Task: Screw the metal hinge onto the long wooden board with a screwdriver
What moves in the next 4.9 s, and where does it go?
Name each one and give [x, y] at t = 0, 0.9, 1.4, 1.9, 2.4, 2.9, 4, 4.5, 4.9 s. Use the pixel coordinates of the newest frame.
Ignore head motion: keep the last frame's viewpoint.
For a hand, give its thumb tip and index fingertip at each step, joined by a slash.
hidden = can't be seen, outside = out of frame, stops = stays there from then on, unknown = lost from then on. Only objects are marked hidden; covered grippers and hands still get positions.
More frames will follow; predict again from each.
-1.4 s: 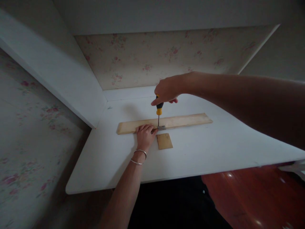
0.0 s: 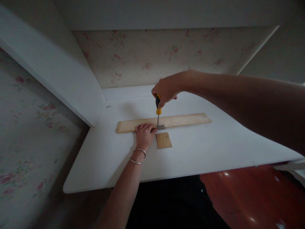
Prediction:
right hand: [154, 103]/[162, 100] [154, 108]/[161, 99] [157, 110]/[160, 99] [153, 106]/[166, 99] [155, 107]/[162, 99] [157, 110]/[159, 101] [161, 110]/[158, 102] [152, 106]/[161, 100] [150, 102]/[158, 96]

